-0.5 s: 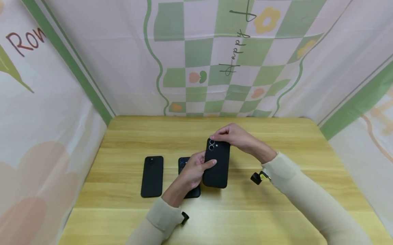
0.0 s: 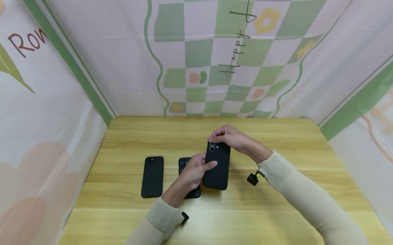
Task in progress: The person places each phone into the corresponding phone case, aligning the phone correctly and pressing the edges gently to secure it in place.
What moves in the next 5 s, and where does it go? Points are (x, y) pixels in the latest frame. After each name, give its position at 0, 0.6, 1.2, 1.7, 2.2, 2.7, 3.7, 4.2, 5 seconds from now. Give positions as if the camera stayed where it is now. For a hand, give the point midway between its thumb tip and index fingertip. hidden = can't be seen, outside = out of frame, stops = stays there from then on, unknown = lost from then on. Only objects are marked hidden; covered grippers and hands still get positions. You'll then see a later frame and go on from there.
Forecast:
phone in black case: (217, 164) (210, 158) (205, 153) (204, 150) (203, 149) (205, 149) (206, 152) (202, 146) (202, 147)
left hand: (227, 158) (218, 151) (212, 145) (211, 143) (210, 141) (211, 142) (210, 146) (204, 141) (206, 144)
right hand: (217, 142) (219, 139) (220, 141) (218, 145) (217, 153) (218, 156) (224, 157) (225, 153) (228, 150)

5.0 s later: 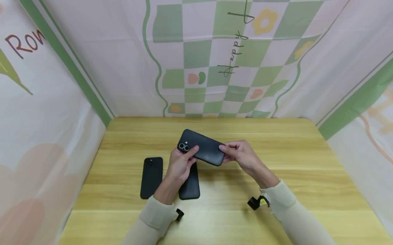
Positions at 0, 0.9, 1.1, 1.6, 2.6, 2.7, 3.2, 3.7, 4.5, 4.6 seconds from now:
phone in black case: (201, 148) (202, 144) (201, 143) (198, 142) (199, 141) (200, 140) (204, 140) (211, 152) (223, 171) (224, 173)
left hand: (205, 144) (204, 141) (203, 139) (200, 138) (200, 138) (200, 138) (205, 140) (212, 147) (228, 165) (229, 167)
right hand: (227, 150) (226, 147) (221, 147) (218, 150) (218, 153) (219, 152) (220, 154) (227, 155) (237, 170) (237, 171)

